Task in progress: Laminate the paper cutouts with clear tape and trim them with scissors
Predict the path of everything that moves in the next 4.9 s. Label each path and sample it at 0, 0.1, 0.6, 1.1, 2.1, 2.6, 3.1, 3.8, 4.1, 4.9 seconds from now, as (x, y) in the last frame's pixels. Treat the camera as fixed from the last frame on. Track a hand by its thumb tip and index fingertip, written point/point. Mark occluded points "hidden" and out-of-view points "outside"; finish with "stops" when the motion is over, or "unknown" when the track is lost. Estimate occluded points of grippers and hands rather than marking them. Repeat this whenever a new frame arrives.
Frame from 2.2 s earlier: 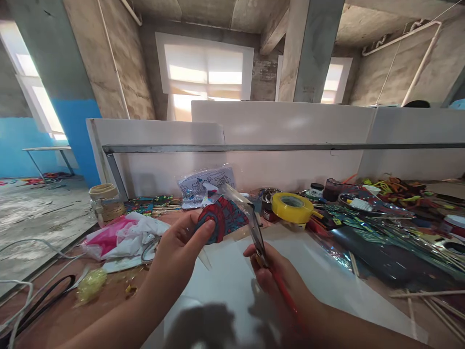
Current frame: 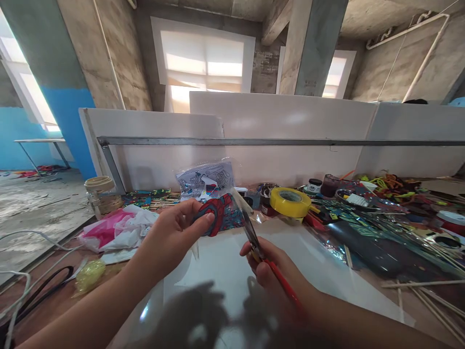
red and yellow handled scissors: (258, 250) (258, 251) (259, 252) (258, 251) (258, 248) (257, 249) (259, 252) (260, 251) (260, 249) (266, 241)
red and blue taped paper cutout: (221, 213) (221, 214) (220, 215) (220, 214) (229, 227) (229, 227) (231, 232) (233, 232) (232, 233) (243, 248)
left hand: (217, 215)/(205, 224) (217, 215)/(205, 225) (215, 214)/(204, 226) (215, 213)/(206, 225) (225, 225)/(218, 245) (227, 226)/(217, 239) (229, 230)/(218, 244) (233, 231)/(222, 244) (230, 231)/(218, 244) (237, 288)/(239, 220)
right hand: (262, 262)/(244, 260) (261, 261)/(244, 260) (243, 262)/(244, 259) (242, 268)/(245, 260) (256, 258)/(241, 255) (264, 258)/(241, 259) (268, 258)/(242, 262) (266, 257)/(243, 260) (262, 261)/(244, 260) (246, 251)/(247, 243)

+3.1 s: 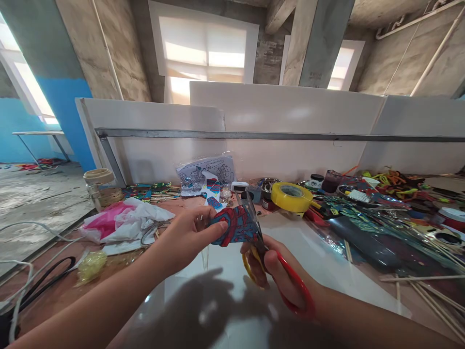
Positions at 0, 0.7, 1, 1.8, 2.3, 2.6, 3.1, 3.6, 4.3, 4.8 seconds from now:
red and yellow handled scissors: (260, 245) (262, 244) (262, 243) (267, 234) (253, 250) (252, 252) (257, 243) (263, 235) (288, 221) (317, 197)
red and blue taped paper cutout: (232, 225) (235, 225) (233, 226) (244, 241) hidden hidden hidden hidden (261, 221) (279, 202)
left hand: (230, 223)/(219, 237) (235, 224)/(223, 237) (231, 224)/(219, 237) (238, 280)/(240, 214) (223, 235)/(227, 221) (224, 246)/(229, 245) (141, 210)/(137, 213) (113, 257)/(109, 252) (142, 225)/(138, 229) (239, 222)/(238, 202)
right hand: (270, 252)/(243, 255) (267, 250)/(244, 253) (264, 254)/(245, 253) (247, 244)/(248, 237) (264, 248)/(246, 243) (264, 248)/(247, 243) (270, 238)/(251, 233) (278, 235)/(257, 227) (278, 226)/(269, 214) (286, 207)/(287, 195)

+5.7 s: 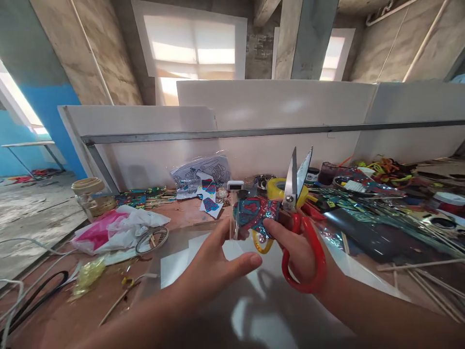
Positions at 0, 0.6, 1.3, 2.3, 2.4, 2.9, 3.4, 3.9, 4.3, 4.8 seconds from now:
red and yellow handled scissors: (293, 215) (285, 220) (260, 238) (257, 251) (258, 251) (260, 254) (261, 251) (258, 247) stops
red and blue taped paper cutout: (256, 214) (245, 225) (202, 198) (215, 215) (218, 218) (219, 224) (219, 223) (215, 211) (211, 208) (209, 209)
left hand: (263, 257)/(254, 230) (239, 225)/(244, 230) (219, 212)/(226, 211) (234, 225)/(237, 236) (236, 226)/(242, 225) (243, 233)/(247, 240) (242, 231)/(244, 237) (233, 226)/(236, 232) (231, 224)/(235, 223) (231, 226)/(233, 223)
right hand: (263, 215)/(260, 219) (256, 231)/(259, 214) (261, 252)/(243, 241) (246, 270)/(239, 255) (251, 267)/(240, 255) (254, 271)/(236, 258) (253, 270)/(240, 260) (251, 266)/(244, 255) (240, 266)/(245, 257) (240, 269)/(245, 259)

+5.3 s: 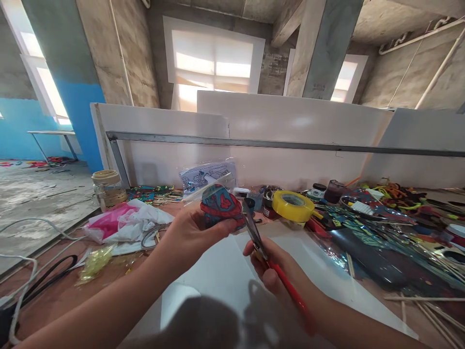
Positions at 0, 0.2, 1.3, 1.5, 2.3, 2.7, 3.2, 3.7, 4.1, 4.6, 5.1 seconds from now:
red and blue taped paper cutout: (221, 207) (219, 207) (223, 212) (222, 212) (228, 215) (234, 224) (238, 228) (238, 229) (237, 228) (228, 219) (223, 219)
left hand: (239, 220)/(241, 220) (237, 222)/(238, 219) (239, 226)/(240, 228) (241, 225)/(240, 227) (231, 211)/(230, 213) (236, 220)/(229, 232) (239, 222)/(239, 232) (239, 223)/(241, 232) (239, 223)/(235, 235) (236, 215)/(234, 216) (233, 212)/(233, 214)
right hand: (266, 269)/(246, 259) (256, 281)/(244, 263) (246, 275)/(249, 266) (246, 270)/(249, 265) (244, 273)/(247, 264) (262, 273)/(250, 262) (263, 267)/(249, 260) (264, 268)/(251, 262) (265, 268)/(250, 261) (247, 267)/(249, 262) (250, 264)/(248, 261)

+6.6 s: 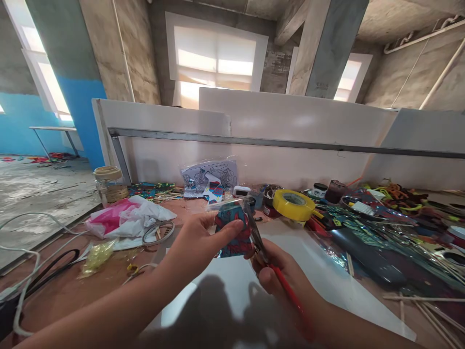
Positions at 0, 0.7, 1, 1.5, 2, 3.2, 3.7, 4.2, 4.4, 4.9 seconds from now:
red and blue taped paper cutout: (233, 230) (231, 227) (230, 226) (233, 228) (230, 227) (235, 236) (239, 237) (238, 237) (230, 242) (227, 236)
left hand: (246, 221)/(246, 235) (238, 212)/(239, 227) (234, 209)/(228, 220) (235, 211)/(232, 223) (234, 211)/(218, 225) (242, 219)/(225, 231) (244, 220)/(235, 236) (240, 219)/(232, 200) (230, 203)/(223, 213) (238, 214)/(237, 225)
right hand: (258, 269)/(247, 264) (260, 269)/(248, 263) (261, 270)/(248, 264) (261, 266)/(247, 262) (253, 269)/(248, 262) (263, 268)/(248, 263) (262, 264)/(246, 264) (261, 269)/(247, 270) (252, 277)/(241, 270) (257, 272)/(244, 267)

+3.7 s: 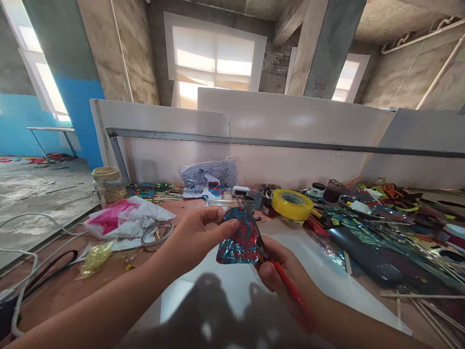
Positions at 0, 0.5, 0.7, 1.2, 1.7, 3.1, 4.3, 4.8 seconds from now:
red and blue taped paper cutout: (237, 237) (236, 236) (228, 241) (225, 235) (231, 238) (222, 223) (236, 242) (225, 245)
left hand: (242, 220)/(234, 235) (238, 219)/(230, 200) (228, 203)/(221, 213) (236, 214)/(235, 224) (239, 222)/(233, 234) (228, 200)/(228, 214) (240, 223)/(241, 236) (235, 226)/(232, 242)
right hand: (259, 263)/(244, 263) (258, 267)/(246, 269) (249, 276)/(239, 269) (254, 271)/(242, 266) (261, 271)/(242, 262) unknown

